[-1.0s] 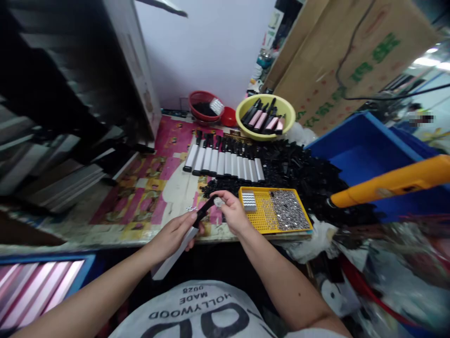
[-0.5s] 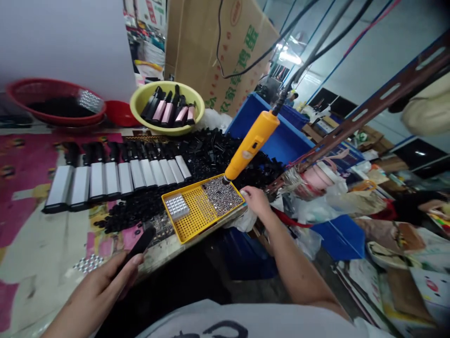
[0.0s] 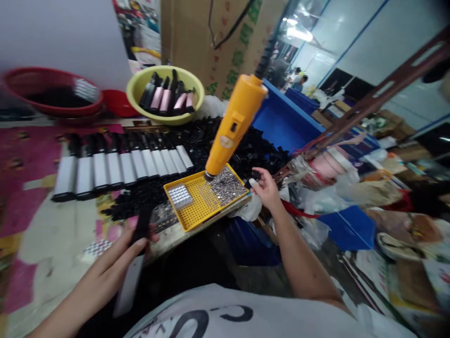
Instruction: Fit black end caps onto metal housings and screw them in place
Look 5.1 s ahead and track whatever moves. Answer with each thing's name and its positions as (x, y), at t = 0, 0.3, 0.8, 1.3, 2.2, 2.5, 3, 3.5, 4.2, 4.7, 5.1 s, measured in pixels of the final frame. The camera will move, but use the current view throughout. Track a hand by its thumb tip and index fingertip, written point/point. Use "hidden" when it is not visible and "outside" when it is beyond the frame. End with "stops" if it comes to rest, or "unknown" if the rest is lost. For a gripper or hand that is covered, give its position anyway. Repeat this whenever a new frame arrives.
yellow electric screwdriver: (235, 127) (235, 127) (235, 127) (240, 140) (221, 146) (219, 147) (195, 164) (175, 167) (188, 156) (199, 148) (175, 161)
silver metal housing with black handle: (134, 261) (125, 289) (109, 292) (125, 295) (122, 296) (123, 296) (123, 299) (125, 299) (123, 279) (20, 186) (8, 194)
black plastic end cap: (249, 184) (172, 216) (148, 220) (159, 218) (155, 218) (155, 218) (154, 221) (156, 220) (132, 240) (39, 154) (18, 160)
left hand: (146, 240)/(152, 229) (155, 248)/(167, 218) (157, 235)/(159, 222) (163, 228)/(166, 224) (161, 227)/(162, 224) (162, 227)/(164, 222) (161, 228)/(165, 221) (163, 229)/(167, 221) (132, 299)/(133, 268) (38, 171)/(40, 171) (22, 197)/(15, 186)
right hand: (250, 182)/(251, 169) (178, 221)/(170, 213) (203, 195)/(205, 174) (215, 154)/(222, 140) (201, 157)/(207, 145) (200, 159)/(205, 146) (174, 186)/(169, 169) (167, 190)/(167, 173) unknown

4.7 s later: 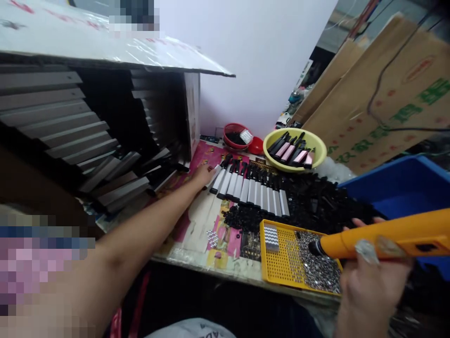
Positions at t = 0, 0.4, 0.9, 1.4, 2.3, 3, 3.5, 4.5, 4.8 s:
yellow electric screwdriver: (390, 238) (385, 248) (377, 265) stops
silver metal housing with black handle: hidden hidden hidden (132, 195) (192, 253) (199, 264) (194, 269) (202, 264) (198, 267)
left hand: (218, 170)/(216, 169) (209, 180)/(209, 173) (153, 180)/(139, 167) (146, 204)/(140, 193) (194, 237)/(205, 239) (208, 251)/(214, 252) (210, 234)/(217, 243) (224, 242)/(225, 243) (223, 237)/(224, 238)

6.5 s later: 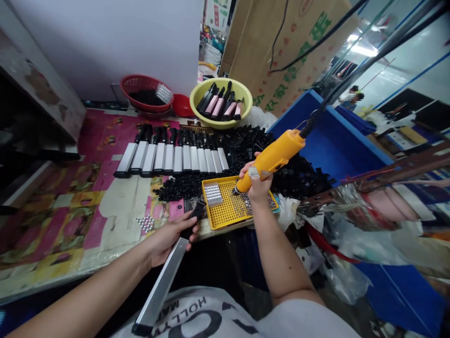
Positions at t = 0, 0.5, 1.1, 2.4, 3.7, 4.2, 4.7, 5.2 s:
yellow electric screwdriver: (271, 161) (262, 162) (225, 166) (270, 182) stops
silver metal housing with black handle: (167, 275) (161, 275) (162, 278) (155, 263) (111, 158) stops
silver metal housing with black handle: hidden hidden hidden hidden hidden (35, 224) (113, 247) (127, 246)
black plastic end cap: (198, 210) (196, 210) (198, 213) (197, 209) (124, 134) stops
left hand: (199, 219)/(198, 217) (196, 218)/(196, 217) (197, 220)/(199, 215) (171, 231)/(185, 228) outside (34, 224)/(25, 207) (113, 236)/(123, 231) (131, 244)/(135, 230)
right hand: (251, 169)/(259, 153) (244, 172)/(252, 156) (205, 189)/(205, 170) (196, 192)/(191, 184) (158, 246)/(146, 241) (160, 230)/(145, 221) (146, 224)/(135, 215) (142, 215)/(150, 196)

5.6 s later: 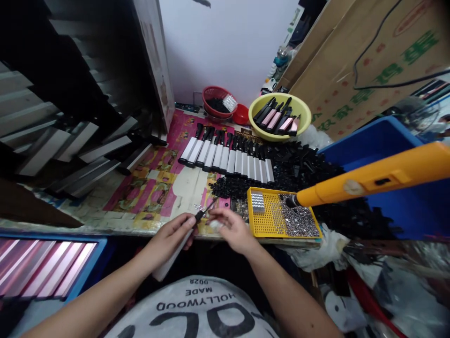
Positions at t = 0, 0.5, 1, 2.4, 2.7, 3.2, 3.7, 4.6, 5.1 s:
yellow electric screwdriver: (374, 176) (374, 176) (374, 176) (374, 176) (374, 176) (374, 176) (374, 176) (369, 182) (343, 179)
silver metal housing with black handle: (179, 246) (179, 238) (179, 239) (197, 214) (203, 215) (193, 239) (207, 246) (211, 255) (213, 253)
black plastic end cap: hidden hidden hidden hidden hidden (328, 185) (250, 199) (245, 210) (245, 209)
left hand: (195, 221)/(199, 224) (196, 207)/(198, 215) (193, 205)/(198, 212) (209, 212)/(203, 215) (215, 217)/(209, 217) (212, 216)/(208, 217) (232, 223)/(239, 204) (246, 219)/(245, 208) (247, 217)/(246, 209)
right hand: (216, 222)/(215, 212) (246, 200)/(244, 195) (241, 200)/(237, 198) (220, 194)/(217, 186) (224, 198)/(221, 190) (320, 189)/(322, 183) (250, 205)/(247, 196) (331, 182)/(346, 172) (316, 180)/(323, 171)

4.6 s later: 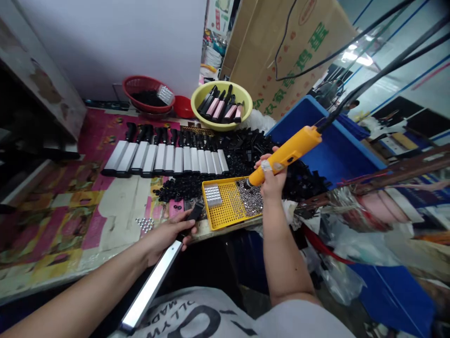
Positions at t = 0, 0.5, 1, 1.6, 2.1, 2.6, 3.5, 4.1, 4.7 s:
yellow electric screwdriver: (285, 156) (271, 158) (280, 156) (254, 173) (256, 173) (255, 174) (236, 167) stops
silver metal housing with black handle: (158, 276) (159, 274) (159, 273) (151, 266) (154, 270) (153, 282) (154, 280) stops
black plastic end cap: (196, 211) (196, 209) (196, 209) (185, 201) (185, 203) (188, 216) stops
left hand: (197, 221)/(199, 209) (197, 218)/(199, 209) (197, 219)/(199, 213) (189, 208)/(189, 203) (191, 211)/(194, 203) (191, 226)/(192, 220) stops
right hand: (264, 162)/(275, 150) (255, 163)/(261, 153) (258, 161)/(263, 152) (222, 191)/(218, 171) (221, 194)/(218, 173) (220, 191)/(220, 173) (210, 186)/(204, 168) (211, 186)/(208, 164) (214, 184)/(210, 169)

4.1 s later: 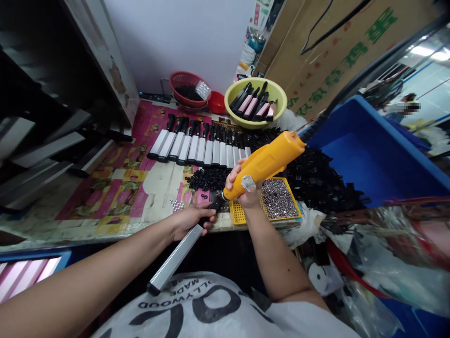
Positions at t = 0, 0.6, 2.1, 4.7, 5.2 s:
yellow electric screwdriver: (265, 164) (264, 166) (320, 179) stops
silver metal housing with black handle: (182, 251) (181, 251) (142, 141) hidden hidden
black plastic end cap: (216, 204) (216, 202) (151, 118) hidden hidden
left hand: (219, 213)/(215, 208) (218, 212)/(216, 208) (108, 165)/(95, 152) unknown

